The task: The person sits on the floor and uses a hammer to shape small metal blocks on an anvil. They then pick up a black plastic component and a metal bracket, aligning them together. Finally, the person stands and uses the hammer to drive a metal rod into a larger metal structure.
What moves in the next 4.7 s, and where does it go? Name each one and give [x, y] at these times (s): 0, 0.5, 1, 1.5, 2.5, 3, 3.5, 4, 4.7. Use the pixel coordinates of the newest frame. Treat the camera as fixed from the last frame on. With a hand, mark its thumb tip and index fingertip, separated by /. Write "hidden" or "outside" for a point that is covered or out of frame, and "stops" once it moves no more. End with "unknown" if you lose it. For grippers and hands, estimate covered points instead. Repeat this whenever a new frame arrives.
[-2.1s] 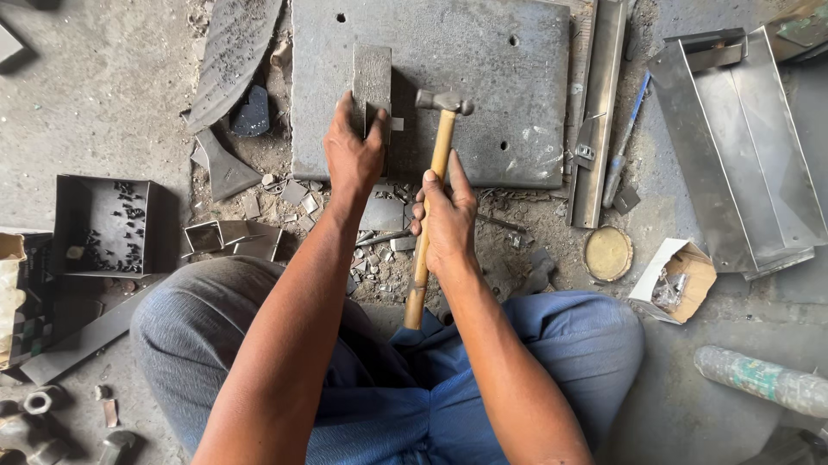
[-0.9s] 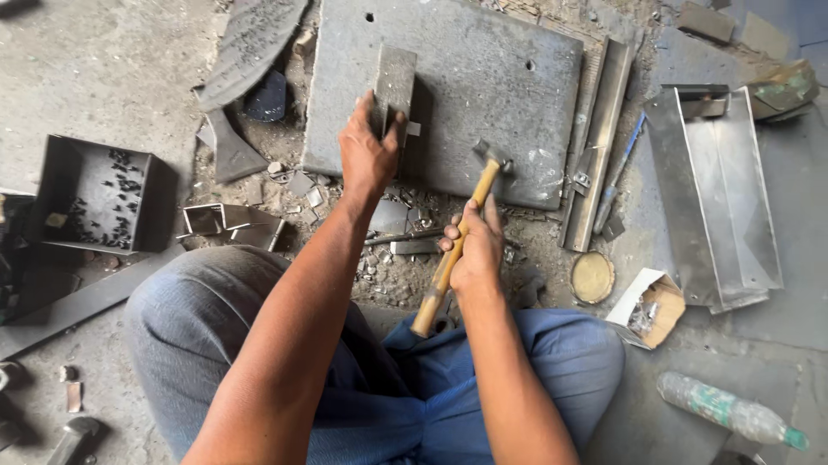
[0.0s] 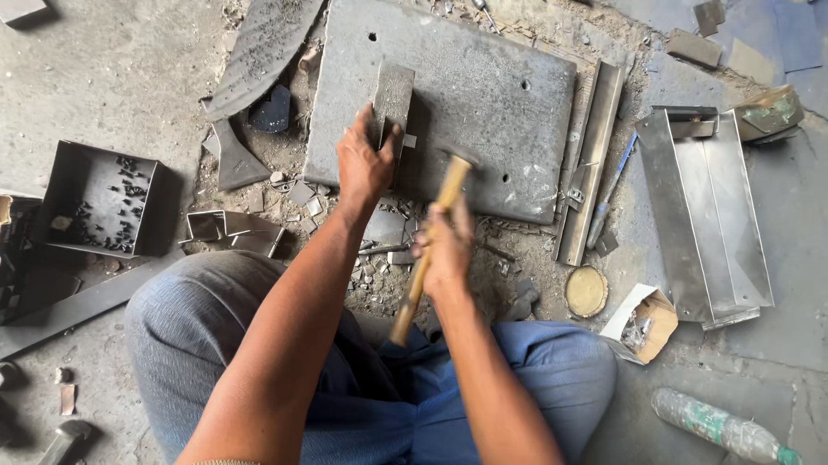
ball-peen hammer with wooden handle: [440, 213] [424, 208] [488, 244] [502, 251] [506, 245] [656, 177] [605, 152] [527, 212] [492, 222]
bent metal bracket with hole and flanges: [213, 226] [213, 226] [213, 226] [213, 226] [213, 226] [213, 226] [220, 206] [442, 114] [437, 131]
small bent metal strip: [391, 136] [391, 137] [396, 131] [400, 118] [408, 93] hidden hidden hidden hidden
left hand: [394, 126]/[375, 109] [393, 127]/[370, 110] [395, 130]/[368, 96] [443, 114]/[411, 58] [424, 109]/[407, 74] [241, 190]/[239, 155] [210, 221]/[216, 207] [439, 129]/[452, 103] [440, 135]/[405, 100]
right hand: [435, 209]/[454, 183] [414, 202]/[435, 175] [475, 235]/[492, 205] [493, 235]/[512, 207] [492, 232]/[496, 231] [638, 137]/[651, 136] [527, 183]/[537, 178] [477, 235]/[484, 229] [456, 248]/[477, 212]

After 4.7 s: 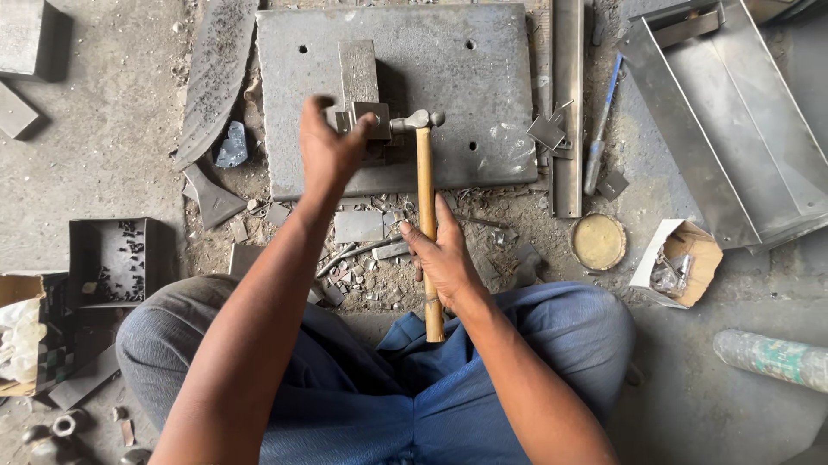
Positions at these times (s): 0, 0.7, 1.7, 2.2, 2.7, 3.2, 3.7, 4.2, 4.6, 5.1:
ball-peen hammer with wooden handle: [427, 194] [411, 193] [465, 216] [454, 190] [454, 190] [457, 207] [471, 192] [435, 186] [456, 144] [426, 140]
rectangular steel block: [361, 90] [361, 90] [361, 90] [349, 93] [393, 102] [375, 120] stops
bent metal bracket with hole and flanges: [369, 120] [357, 123] [347, 74] outside outside [370, 114] [378, 124] [381, 129] stops
left hand: [371, 123]/[331, 100] [357, 120]/[324, 120] [384, 82]/[355, 69] [190, 0]/[203, 5] [226, 3]/outside [368, 105]/[355, 110] [378, 120]/[358, 135] [377, 125]/[348, 134] [374, 130]/[367, 148] [368, 137]/[351, 146]
right hand: [400, 228]/[425, 188] [390, 232]/[427, 187] [438, 221]/[473, 188] [331, 146]/[392, 108] [379, 154]/[428, 137] [435, 187]/[469, 160] [459, 212]/[482, 180] [431, 210]/[459, 171] [447, 187]/[471, 141] [449, 183]/[448, 136]

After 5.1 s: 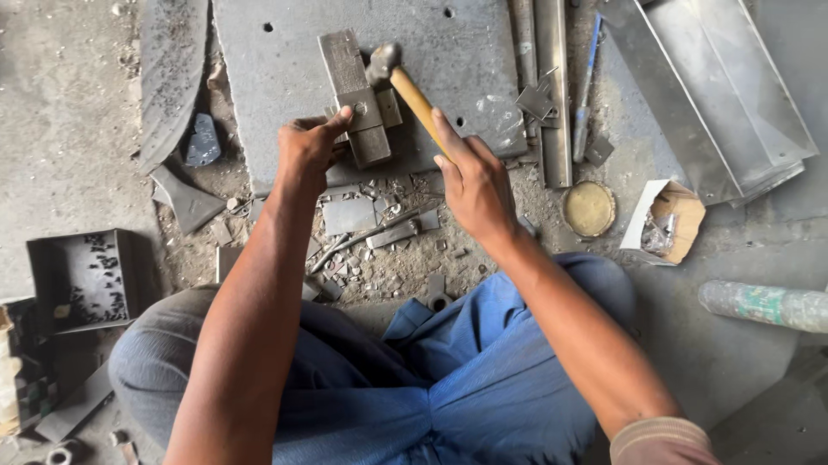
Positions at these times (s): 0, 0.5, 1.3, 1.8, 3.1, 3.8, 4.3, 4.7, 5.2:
ball-peen hammer with wooden handle: [423, 114] [443, 126] [429, 112] [448, 139] [465, 141] [432, 125] [442, 117] [449, 148] [433, 127]
left hand: [350, 114]/[332, 126] [350, 103]/[337, 114] [350, 118]/[342, 126] [346, 112]/[341, 124] [379, 107]/[315, 105] [355, 112]/[352, 126] [353, 105]/[336, 123] [349, 120]/[337, 143] [350, 111]/[328, 129]
right hand: [443, 159]/[442, 109] [462, 173]/[461, 129] [444, 155]/[438, 109] [462, 183]/[454, 141] [459, 177]/[466, 127] [437, 161]/[442, 111] [448, 154]/[449, 102] [462, 177]/[458, 136] [448, 164]/[441, 117]

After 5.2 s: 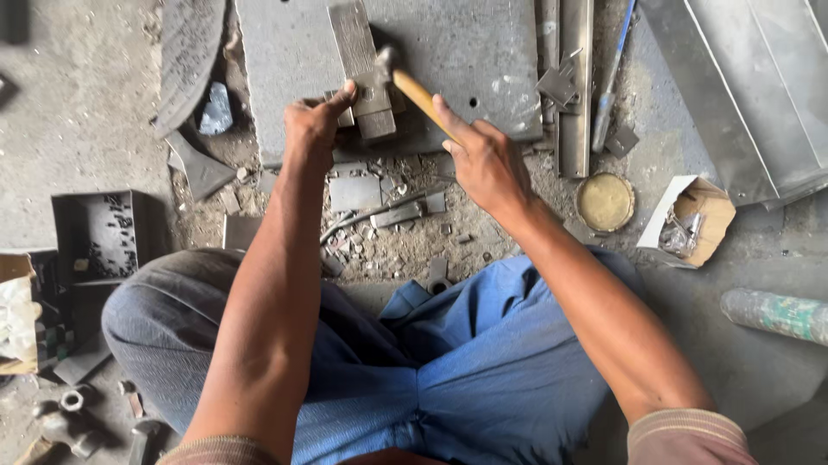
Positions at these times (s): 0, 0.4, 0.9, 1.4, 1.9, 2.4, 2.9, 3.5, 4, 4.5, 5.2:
ball-peen hammer with wooden handle: [426, 103] [411, 87] [461, 135] [392, 96] [478, 106] [389, 91] [374, 91] [424, 112] [375, 102] [377, 121] [445, 129]
bent metal bracket with hole and flanges: [367, 94] [366, 98] [368, 95] [369, 98] [355, 80] [352, 86] [358, 77] [316, 70] [327, 107] [326, 103] [294, 110]
left hand: [352, 90]/[333, 109] [349, 88]/[341, 105] [339, 99]/[336, 109] [346, 108]/[334, 114] [313, 82]/[329, 74] [327, 70]/[327, 89] [331, 65]/[328, 80] [287, 63]/[293, 64] [303, 88]/[304, 107] [302, 92]/[299, 111] [271, 99]/[262, 119]
right hand: [447, 145]/[439, 95] [438, 134]/[429, 84] [454, 163]/[471, 118] [416, 145]/[407, 97] [469, 143]/[494, 96] [415, 146]/[410, 95] [395, 139]/[392, 90] [430, 162]/[444, 118] [398, 145]/[391, 99] [406, 167]/[398, 121] [448, 159]/[458, 115]

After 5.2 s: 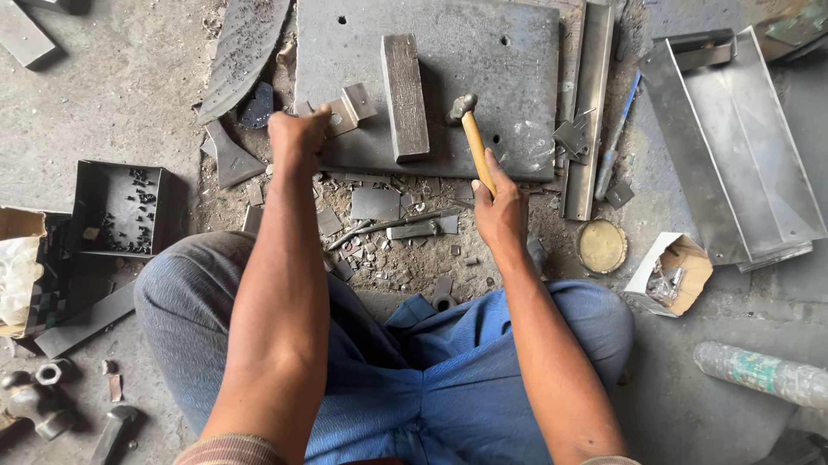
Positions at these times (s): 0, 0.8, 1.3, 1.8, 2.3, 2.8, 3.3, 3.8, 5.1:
ball-peen hammer with wooden handle: [479, 155] [441, 109] [459, 144] [495, 163] [500, 163] [499, 156] [457, 130] [439, 121] [576, 101]
bent metal bracket with hole and flanges: [338, 116] [374, 115] [371, 117] [340, 97] [345, 95] [377, 76] [398, 107] [388, 103] [339, 112]
left hand: [319, 102]/[306, 119] [360, 101]/[350, 118] [357, 109]/[340, 121] [301, 109]/[310, 107] [349, 100]/[316, 60] [371, 104]/[361, 64] [392, 133]/[385, 88] [393, 129]/[388, 89] [315, 110]/[316, 77]
right hand: [477, 182]/[492, 145] [454, 153]/[455, 110] [466, 181]/[473, 139] [484, 182]/[503, 148] [488, 179]/[509, 148] [488, 173]/[508, 142] [468, 173]/[476, 131] [455, 165]/[456, 125] [539, 93]/[573, 82]

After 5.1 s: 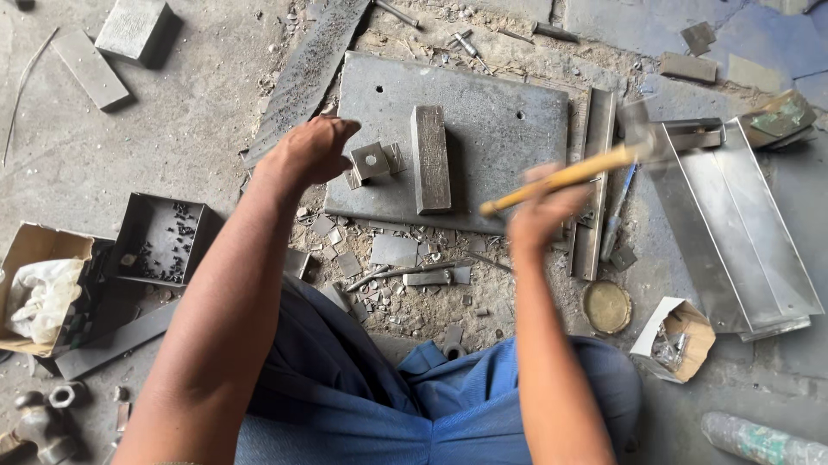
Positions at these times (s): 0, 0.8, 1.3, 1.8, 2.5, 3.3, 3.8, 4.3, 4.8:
ball-peen hammer with wooden handle: [585, 168] [525, 178] [525, 178] [525, 178] [525, 178] [525, 178] [528, 185] [530, 181] [524, 205]
rectangular steel block: [431, 159] [431, 159] [433, 131] [464, 123] [464, 123] [465, 127] [451, 156] stops
bent metal bracket with hole and flanges: [370, 161] [377, 155] [375, 118] stops
U-shaped metal bracket: [296, 262] [296, 262] [296, 262] [296, 262] [296, 262] [398, 185] [406, 164] [471, 155] [455, 157]
left hand: [349, 159]/[352, 130] [367, 177]/[356, 153] [337, 95]/[328, 80] unknown
right hand: [553, 160]/[582, 152] [452, 201]/[488, 177] [424, 163]/[460, 134] [325, 235]/[314, 227] [444, 173]/[431, 165] [443, 174]/[481, 148] [499, 206]/[536, 190] [503, 210]/[544, 186] [504, 232]/[531, 208]

